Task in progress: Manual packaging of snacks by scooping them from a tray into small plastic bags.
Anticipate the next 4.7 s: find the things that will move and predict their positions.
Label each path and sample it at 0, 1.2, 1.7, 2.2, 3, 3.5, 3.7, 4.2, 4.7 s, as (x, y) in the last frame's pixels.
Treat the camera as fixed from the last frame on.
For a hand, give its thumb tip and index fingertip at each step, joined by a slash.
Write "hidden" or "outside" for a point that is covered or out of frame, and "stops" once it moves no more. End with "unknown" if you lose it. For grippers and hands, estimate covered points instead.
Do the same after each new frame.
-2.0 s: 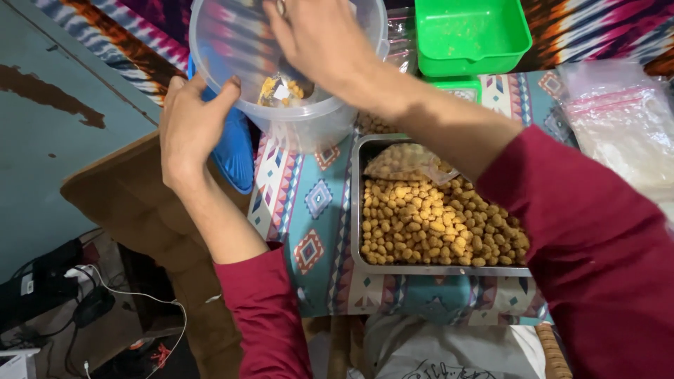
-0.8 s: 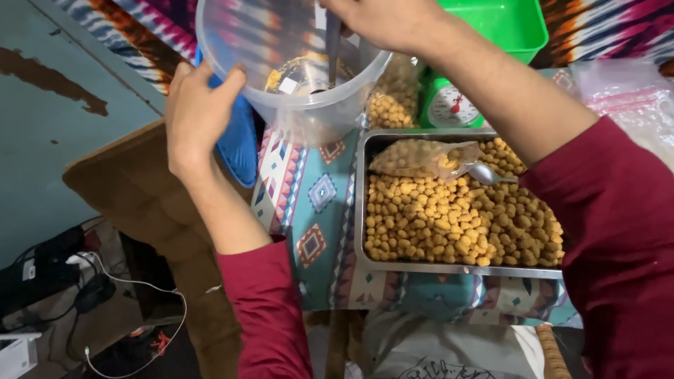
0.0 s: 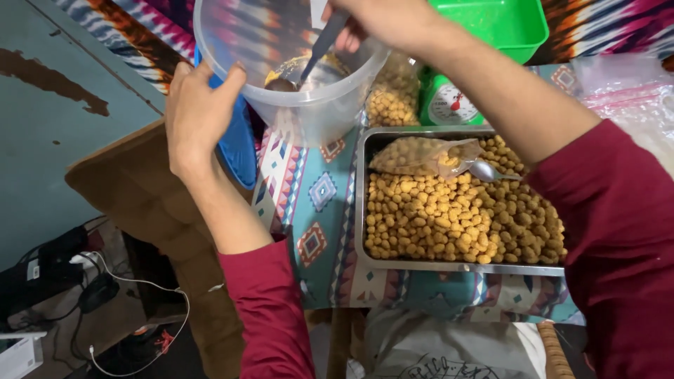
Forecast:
clear plastic tub: (297, 63) (294, 53) (292, 54) (292, 54) (292, 56) (293, 57) (293, 60) (294, 45) (297, 47)
metal ladle with dark handle: (314, 59) (378, 33) (488, 7) outside outside (302, 55) (288, 66) (289, 70) (312, 77)
left hand: (237, 65)/(237, 65) (228, 66)/(234, 65) (240, 68)/(226, 78) (230, 68)/(231, 70) (226, 72)/(232, 72) (232, 74)/(235, 67) (233, 74)/(237, 69) stops
right hand: outside/(328, 21) outside unknown

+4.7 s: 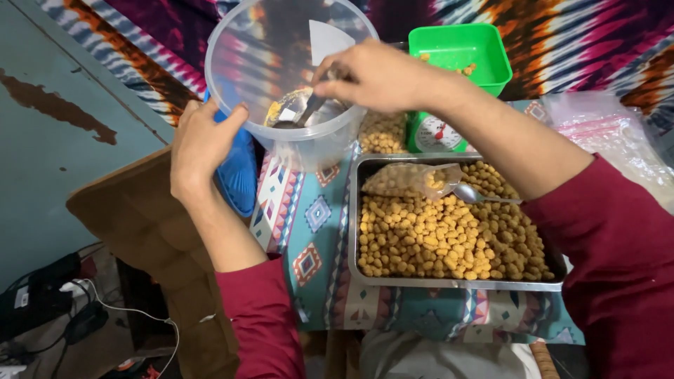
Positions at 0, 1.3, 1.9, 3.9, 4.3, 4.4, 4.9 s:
clear plastic tub: (297, 84) (295, 94) (295, 96) (293, 98) (297, 101) stops
metal ladle with dark handle: (310, 108) (336, 96) (313, 104) hidden (310, 63) (319, 68) (295, 105)
left hand: (241, 106)/(243, 105) (241, 106)/(243, 105) (240, 104)/(247, 101) (242, 93)/(234, 97) (257, 102)/(246, 101) (257, 104)/(247, 105) (254, 106)/(241, 101)
right hand: (312, 90)/(314, 87) (332, 69)/(353, 59) (317, 64)/(327, 94) unknown

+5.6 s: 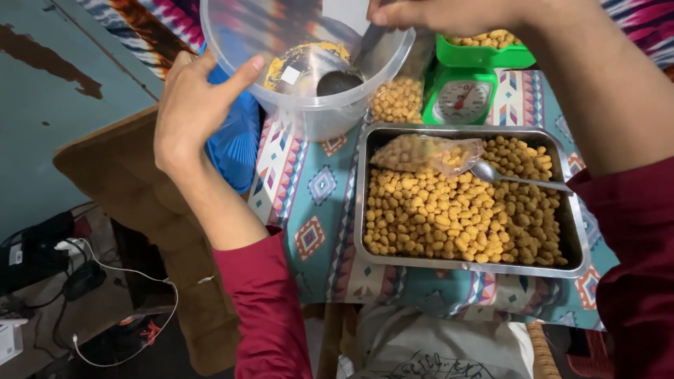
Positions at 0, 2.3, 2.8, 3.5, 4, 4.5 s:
clear plastic tub: (310, 59) (305, 60) (307, 61) (310, 69) (317, 74) (316, 74)
round blue lid: (232, 133) (230, 133) (232, 134) (218, 136) (222, 132) (223, 132)
metal ladle with dark handle: (356, 61) hidden hidden (359, 68) (356, 112) (321, 74)
left hand: (258, 59)/(245, 64) (237, 75)/(242, 74) (250, 64)/(240, 61) (259, 116)/(212, 93) (266, 120)/(216, 98) (270, 122)/(219, 93)
right hand: (375, 20)/(372, 23) outside unknown

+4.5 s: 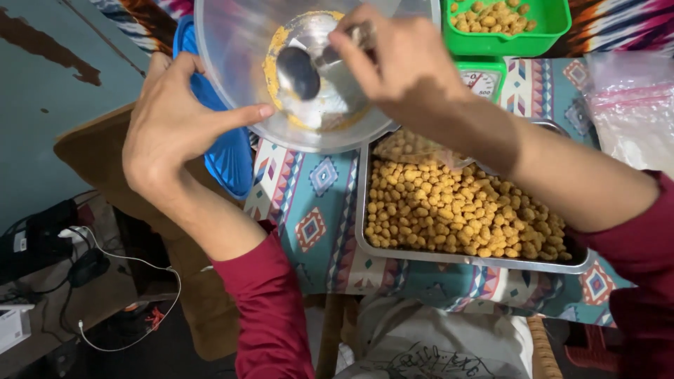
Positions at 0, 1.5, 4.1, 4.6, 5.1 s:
clear plastic tub: (316, 61) (303, 35) (324, 38) (319, 47) (319, 47)
round blue lid: (219, 122) (225, 99) outside outside outside
metal ladle with dark handle: (320, 61) outside hidden hidden hidden
left hand: (268, 112)/(214, 81) (210, 10)/(213, 27) (348, 24)/(311, 1) (350, 48)/outside (436, 120)/(426, 93)
right hand: (336, 35)/(343, 37) outside unknown

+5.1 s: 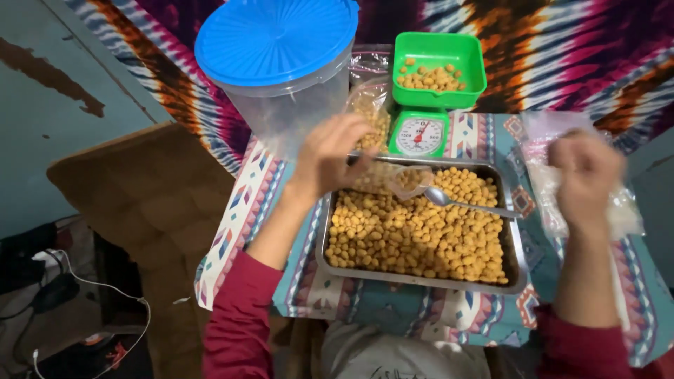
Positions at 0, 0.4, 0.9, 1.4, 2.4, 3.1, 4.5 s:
green scale bowl: (438, 69) (438, 69) (438, 69) (438, 69) (438, 69) (438, 69) (449, 60)
small open plastic bag of snacks: (390, 179) (393, 181) (380, 159) (387, 163) (371, 150) stops
left hand: (374, 150)/(371, 130) (394, 199)/(398, 156) (374, 152)/(383, 166) (396, 194)/(386, 152) (388, 174)/(373, 153) (390, 178)/(372, 158) (380, 167)/(372, 156)
right hand: (563, 145)/(551, 167) (514, 145)/(512, 157) (502, 154)/(506, 161) (491, 159)/(495, 163) (486, 160)/(490, 164) (485, 161)/(490, 165) (483, 76)/(470, 74)

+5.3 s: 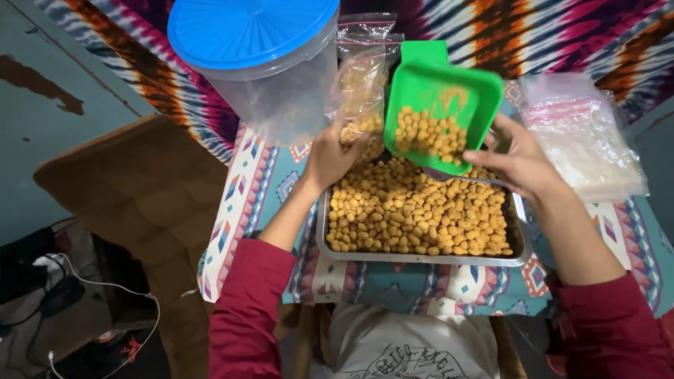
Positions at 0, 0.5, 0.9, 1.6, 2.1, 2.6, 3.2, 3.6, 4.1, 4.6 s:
green scale bowl: (441, 116) (426, 135) (424, 148) (458, 81) (437, 32) stops
small open plastic bag of snacks: (359, 118) (355, 114) (358, 112) (359, 113) (360, 113) (360, 115) (367, 130) (372, 144) (383, 148) (386, 150)
left hand: (373, 139)/(360, 120) (377, 139)/(359, 132) (379, 137)/(359, 129) (368, 135)/(361, 118) (371, 136)/(362, 122) (371, 138)/(361, 123) (380, 149)/(370, 124) (368, 142)/(374, 126) (376, 152)/(390, 140) (375, 143)/(375, 134)
right hand: (463, 161)/(465, 114) (453, 175)/(457, 124) (471, 167)/(450, 125) (470, 137)/(489, 98) (483, 31)/(470, 33) (483, 23)/(459, 28) (439, 106)/(423, 114) (412, 111)/(398, 124) (409, 124)/(396, 127) (414, 125)/(405, 130)

